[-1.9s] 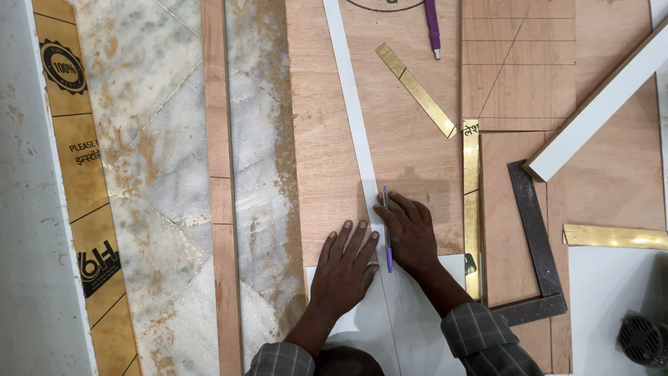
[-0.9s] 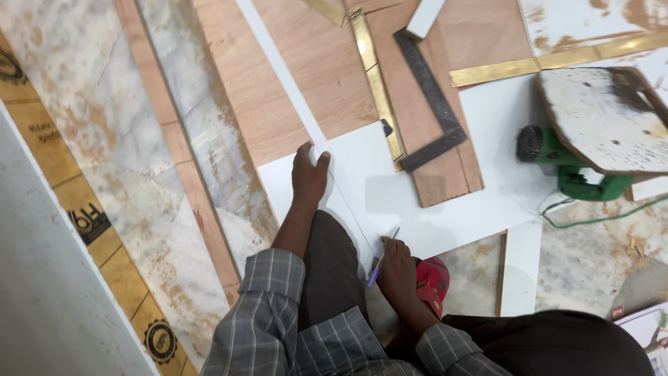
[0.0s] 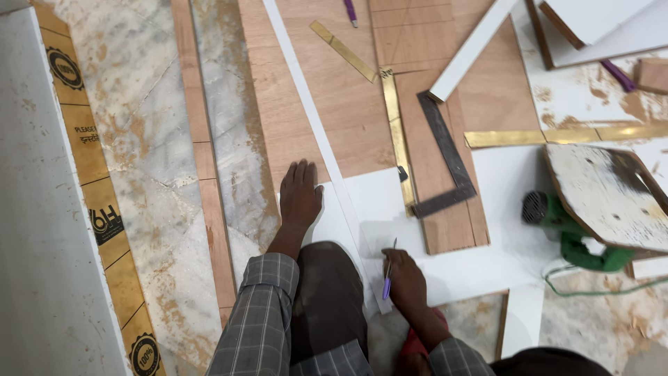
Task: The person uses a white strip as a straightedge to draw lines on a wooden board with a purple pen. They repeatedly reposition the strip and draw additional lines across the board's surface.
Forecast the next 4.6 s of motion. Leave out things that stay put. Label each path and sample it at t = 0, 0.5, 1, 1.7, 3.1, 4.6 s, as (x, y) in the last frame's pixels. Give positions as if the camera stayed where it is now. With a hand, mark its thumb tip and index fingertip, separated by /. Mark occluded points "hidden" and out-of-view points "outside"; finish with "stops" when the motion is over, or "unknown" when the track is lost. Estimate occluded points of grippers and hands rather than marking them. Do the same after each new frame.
long white strip: (330, 162) (345, 169) stops
purple-capped ballpoint pen: (390, 269) (370, 176) (372, 162) (377, 159) (352, 94) (356, 96)
left hand: (321, 187)/(311, 163) (310, 135)/(305, 114) (317, 129)/(311, 107) (318, 125)/(308, 102) stops
right hand: (386, 263)/(386, 252) (367, 171)/(365, 154) (365, 161)/(366, 144) (364, 149)/(369, 141) (329, 100)/(330, 101) (333, 106)/(335, 106)

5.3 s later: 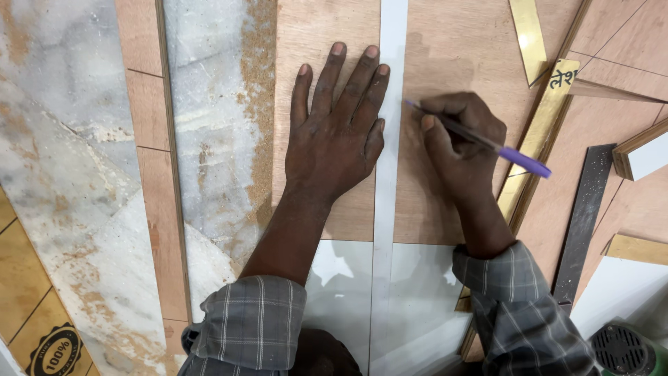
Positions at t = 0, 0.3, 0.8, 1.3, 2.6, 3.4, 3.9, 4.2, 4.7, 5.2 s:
purple-capped ballpoint pen: (477, 138) (478, 133) (476, 137) (478, 142) (478, 155) (477, 164) (475, 172) (475, 178) (473, 187) (472, 195)
left hand: (381, 119)/(385, 67) (374, 124)/(386, 66) (373, 126)/(387, 70) (374, 127)/(386, 70) (371, 125)/(383, 68) (371, 124)/(382, 69) (371, 120)/(378, 74) (373, 119)/(378, 76) (365, 119)/(371, 91) (370, 115)/(369, 100)
right hand: (429, 106)/(430, 105) (422, 110)/(426, 111) (421, 113)/(424, 117) (420, 119)/(424, 122) (419, 133)/(423, 139) (416, 141)/(420, 148) (413, 146)/(419, 151) (415, 151)/(419, 157) (411, 159)/(419, 162) (408, 165)/(418, 168)

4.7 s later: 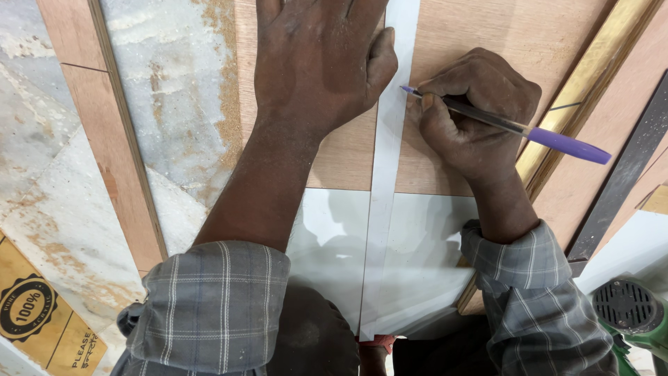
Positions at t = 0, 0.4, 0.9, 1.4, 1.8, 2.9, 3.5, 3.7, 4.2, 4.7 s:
long white strip: (390, 125) (390, 125) (390, 125) (390, 125) (390, 125) (389, 143) (414, 192) (416, 190) (449, 190) (423, 152)
purple-capped ballpoint pen: (504, 123) (503, 134) (501, 139) (527, 128) outside (403, 208) (451, 305) (451, 308) (531, 326) (491, 124)
left hand: (367, 37)/outside (374, 31)/(372, 9) (373, 27)/(365, 22) (363, 35)/outside (373, 52)/outside (353, 15)/outside (322, 5)/outside (327, 9)/outside (360, 15)/outside (370, 30)/outside
right hand: (426, 91)/(436, 95) (421, 99)/(434, 103) (419, 103)/(430, 108) (437, 100)/(446, 103) outside (387, 200)/(422, 164) (446, 286)/(463, 269) (447, 291)/(460, 277) (496, 282)/(498, 258) (473, 77)/(465, 33)

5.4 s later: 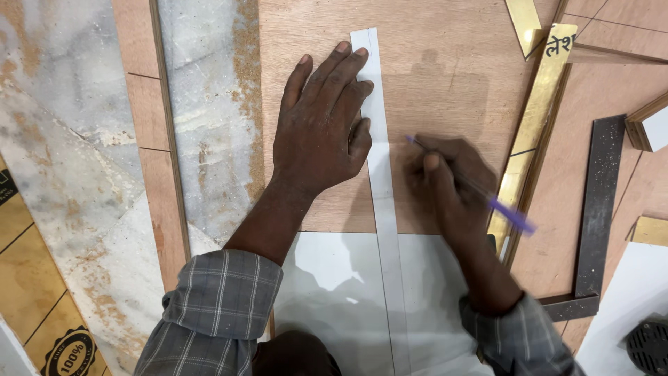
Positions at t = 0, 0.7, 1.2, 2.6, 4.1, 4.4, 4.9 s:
long white strip: (383, 198) (367, 204) stops
purple-capped ballpoint pen: (470, 184) (467, 65) (464, 95) (456, 101) (453, 95) (452, 94) (447, 92)
left hand: (360, 121)/(365, 93) (350, 111)/(350, 65) (355, 107)/(351, 58) (355, 109)/(348, 63) stops
right hand: (421, 155)/(421, 151) (402, 50)/(407, 61) (402, 90)/(404, 94) (397, 96)/(401, 107) (395, 84)/(397, 93) (396, 84)/(395, 90) (388, 76)/(392, 82)

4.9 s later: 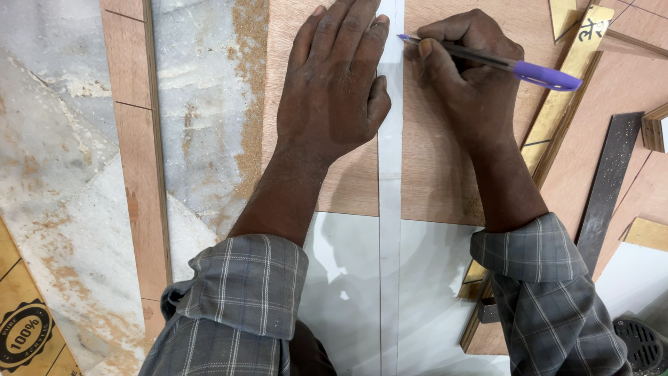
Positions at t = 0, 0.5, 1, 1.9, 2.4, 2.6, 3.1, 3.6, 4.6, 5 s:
purple-capped ballpoint pen: (490, 61) (503, 13) (496, 12) (499, 10) (493, 9) (493, 7) (487, 5) (488, 2) (489, 55) (488, 114)
right hand: (424, 38)/(427, 45) (428, 4)/(429, 1) (421, 5)/(422, 13) (423, 7)/(422, 19) (423, 2)/(419, 5) outside outside outside (425, 31)/(425, 37) (417, 95)/(423, 100)

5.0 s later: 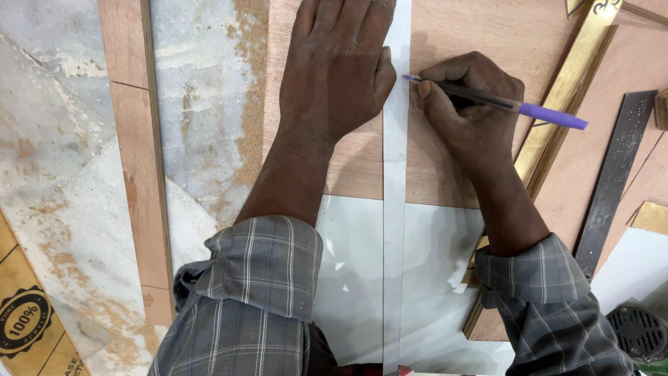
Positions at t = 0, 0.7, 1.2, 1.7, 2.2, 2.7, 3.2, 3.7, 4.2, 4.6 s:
purple-capped ballpoint pen: (495, 100) (491, 102) (499, 107) (502, 112) (499, 117) (494, 130) (493, 131) (494, 135) (497, 141) (498, 144)
left hand: (379, 53)/outside (382, 49)/(386, 5) (379, 49)/(382, 20) (383, 49)/(379, 36) (383, 49)/(370, 45) (383, 47)/(366, 59) (384, 51)/(365, 59) (382, 53)/(361, 68) (382, 50)/(363, 74) (381, 48)/(360, 76)
right hand: (423, 79)/(429, 85) (423, 82)/(427, 87) (433, 94)/(433, 100) (435, 102)/(432, 106) (428, 103)/(427, 110) (423, 114)/(428, 122) (424, 116)/(427, 122) (425, 118)/(430, 125) (425, 127)/(426, 131) (423, 132)/(423, 134)

